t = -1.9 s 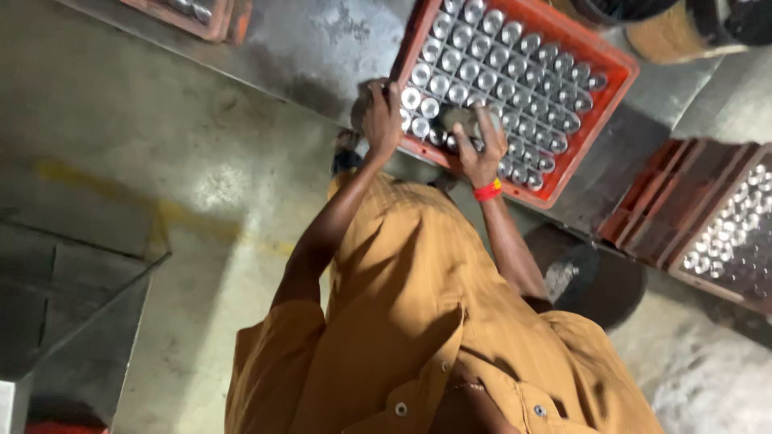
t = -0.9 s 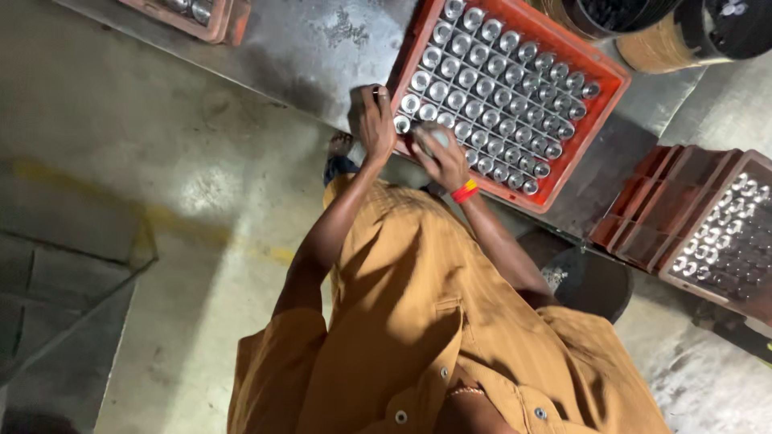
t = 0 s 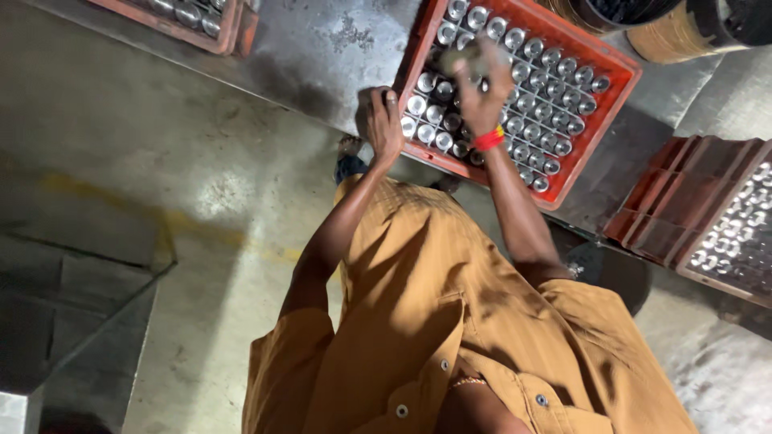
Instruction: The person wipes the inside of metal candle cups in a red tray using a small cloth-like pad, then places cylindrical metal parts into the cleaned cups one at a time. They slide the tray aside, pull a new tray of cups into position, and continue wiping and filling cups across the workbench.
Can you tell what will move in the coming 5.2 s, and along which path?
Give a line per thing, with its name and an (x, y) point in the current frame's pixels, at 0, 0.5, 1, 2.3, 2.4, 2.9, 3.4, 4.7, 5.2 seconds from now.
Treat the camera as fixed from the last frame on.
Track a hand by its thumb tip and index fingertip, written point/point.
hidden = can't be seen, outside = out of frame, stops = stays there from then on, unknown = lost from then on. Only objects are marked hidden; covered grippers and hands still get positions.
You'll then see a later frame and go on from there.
red tray of metal cylinders: (511, 90) (507, 87) (505, 89) (469, 105) (471, 101) (462, 99) (496, 102) (506, 103) (506, 103)
pale cylindrical pad: (468, 60) (464, 18) outside outside outside outside stops
left hand: (391, 85)/(389, 84) (388, 85)/(386, 83) (383, 84)/(377, 81) (400, 36)/(365, 20) (401, 35)/(363, 17) (396, 37)/(370, 38) (396, 53)/(377, 38) (468, 1)/outside (470, 3)/outside
right hand: (455, 63)/(475, 37) (457, 9)/outside outside outside outside (578, 106)/(610, 96) (559, 120)/(587, 106) (456, 11)/outside (455, 7)/outside

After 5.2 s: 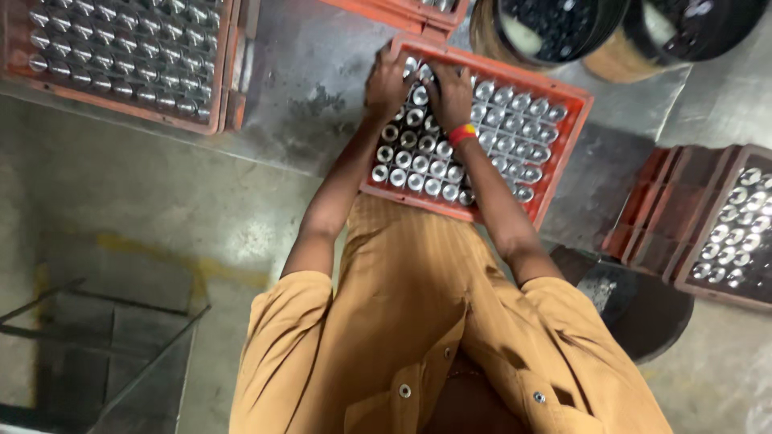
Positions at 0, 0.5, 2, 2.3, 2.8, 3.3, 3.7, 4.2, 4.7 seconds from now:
shiny metal cylinder: hidden hidden hidden (430, 81) (449, 82) (443, 84) hidden hidden hidden
shiny metal cylinder: hidden hidden hidden (463, 92) (498, 100) (484, 96) hidden hidden hidden
shiny metal cylinder: hidden hidden hidden hidden hidden hidden (502, 102) (530, 104) hidden
left hand: (431, 59)/(415, 23) (422, 63)/(412, 42) (407, 91)/(418, 63) (448, 87)/(442, 64) (447, 54)/(447, 54) (451, 94)/(463, 75) (488, 88)/(488, 73) (486, 86)/(481, 80) (521, 104)/(519, 84)
right hand: (413, 66)/(418, 43) (412, 79)/(418, 52) (425, 94)/(432, 74) (457, 87)/(464, 72) (517, 72)/(515, 60) (481, 97)/(484, 85) (487, 90)/(498, 83) (528, 88)/(525, 84) (532, 105)/(539, 92)

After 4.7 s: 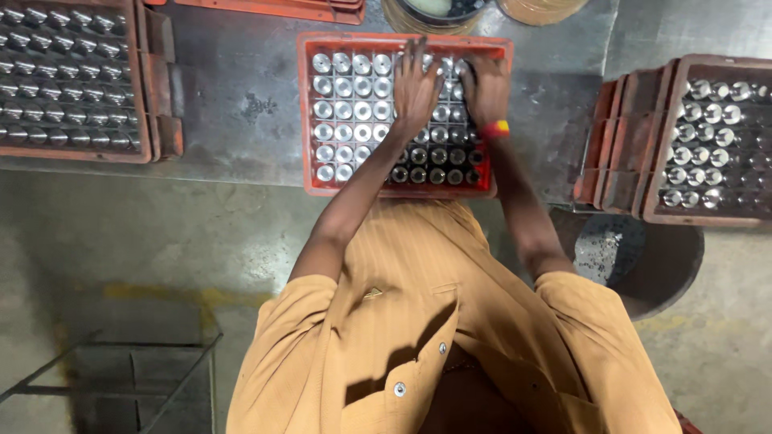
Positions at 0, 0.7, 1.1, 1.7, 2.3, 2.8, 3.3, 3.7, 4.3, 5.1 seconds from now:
shiny metal cylinder: (464, 69) (481, 92) (465, 67) (465, 67) hidden hidden hidden hidden hidden hidden
shiny metal cylinder: hidden hidden (484, 68) (499, 80) (485, 64) stops
left hand: (449, 64)/(442, 44) (446, 40)/(451, 49) (421, 72)/(425, 54) (353, 105)/(352, 96) (328, 96)/(320, 79) (330, 71)/(319, 66) (331, 104)/(332, 76) (335, 103)/(332, 71) (384, 78)/(363, 57) (365, 98)/(375, 68)
right hand: (457, 61)/(460, 47) (494, 56)/(481, 62) (475, 59)/(491, 40) (498, 69)/(501, 59) (370, 106)/(368, 94) (346, 78)/(349, 68) (353, 103)/(355, 84) (385, 91)/(385, 76) (368, 83)/(377, 75) (393, 95)/(392, 79)

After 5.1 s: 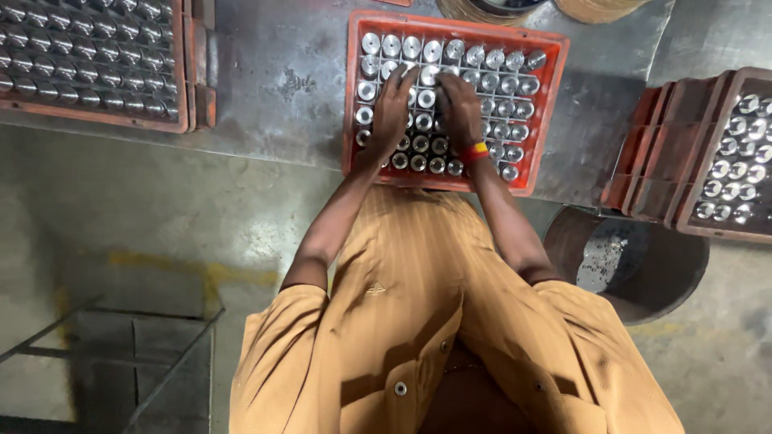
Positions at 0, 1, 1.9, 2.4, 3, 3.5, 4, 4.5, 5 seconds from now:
shiny metal cylinder: hidden hidden (528, 104) (503, 86) hidden hidden hidden hidden hidden
left hand: (408, 84)/(422, 54) (453, 88)/(453, 60) (496, 61)/(501, 66) (460, 91)/(465, 81) (400, 98)/(403, 89) (363, 106)/(363, 91) (372, 87)/(368, 72) (375, 109)/(377, 84) (401, 96)/(402, 77)
right hand: (437, 84)/(439, 67) (464, 96)/(475, 75) (530, 82)/(531, 77) (515, 84)/(529, 69) (522, 105)/(530, 96) (457, 117)/(456, 105) (391, 96)/(393, 89) (400, 119)/(401, 93) (427, 106)/(433, 95)

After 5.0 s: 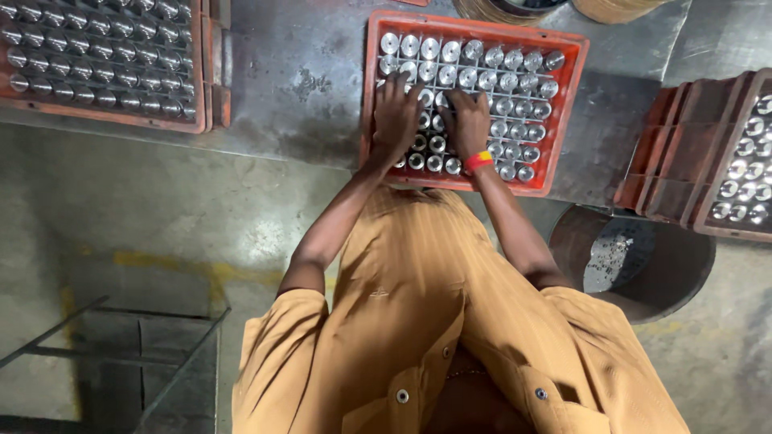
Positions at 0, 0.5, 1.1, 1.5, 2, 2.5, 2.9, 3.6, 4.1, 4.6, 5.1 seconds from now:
shiny metal cylinder: (444, 102) (481, 99) hidden hidden hidden hidden hidden hidden hidden hidden hidden
shiny metal cylinder: hidden hidden hidden hidden hidden (515, 108) (537, 119) (514, 109) hidden hidden hidden
left hand: (416, 96)/(417, 77) (414, 70)/(415, 63) (441, 113)/(450, 90) (467, 93)/(457, 83) (453, 123)/(467, 95) (501, 100)/(502, 82) (506, 99)/(505, 90) (428, 114)/(430, 105) (398, 117)/(401, 109) (380, 126)/(373, 102) (387, 107)/(379, 95)
right hand: (441, 106)/(448, 95) (499, 92)/(487, 83) (476, 112)/(477, 103) (512, 100)/(509, 92) (482, 117)/(488, 103) (512, 107)/(518, 97) (545, 105)/(543, 95) (536, 114)/(553, 96) (531, 131)/(546, 115) (429, 138)/(423, 123) (441, 103)/(441, 94)

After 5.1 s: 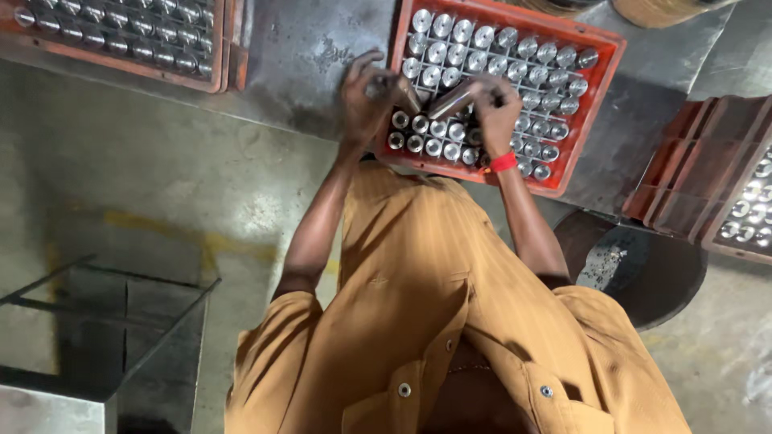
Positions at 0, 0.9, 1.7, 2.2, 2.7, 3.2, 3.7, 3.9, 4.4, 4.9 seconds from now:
shiny metal cylinder: hidden hidden hidden hidden hidden hidden (566, 138) (532, 136) hidden hidden
left hand: (408, 88)/(401, 75) (450, 104)/(453, 83) (434, 127)/(454, 100) (474, 115)/(479, 96) (471, 130)/(476, 106) (502, 129)/(517, 105) (513, 92)/(515, 87) (513, 128)/(513, 111) (445, 121)/(449, 111) (426, 117)/(429, 110)
right hand: (463, 91)/(463, 81) (457, 115)/(463, 108) (470, 133)/(471, 115) (494, 123)/(498, 115) (495, 133)/(505, 119) (529, 131)/(532, 126) (550, 137)/(558, 124) (525, 146)/(540, 128) (544, 139)/(552, 128) (545, 157)/(561, 144)

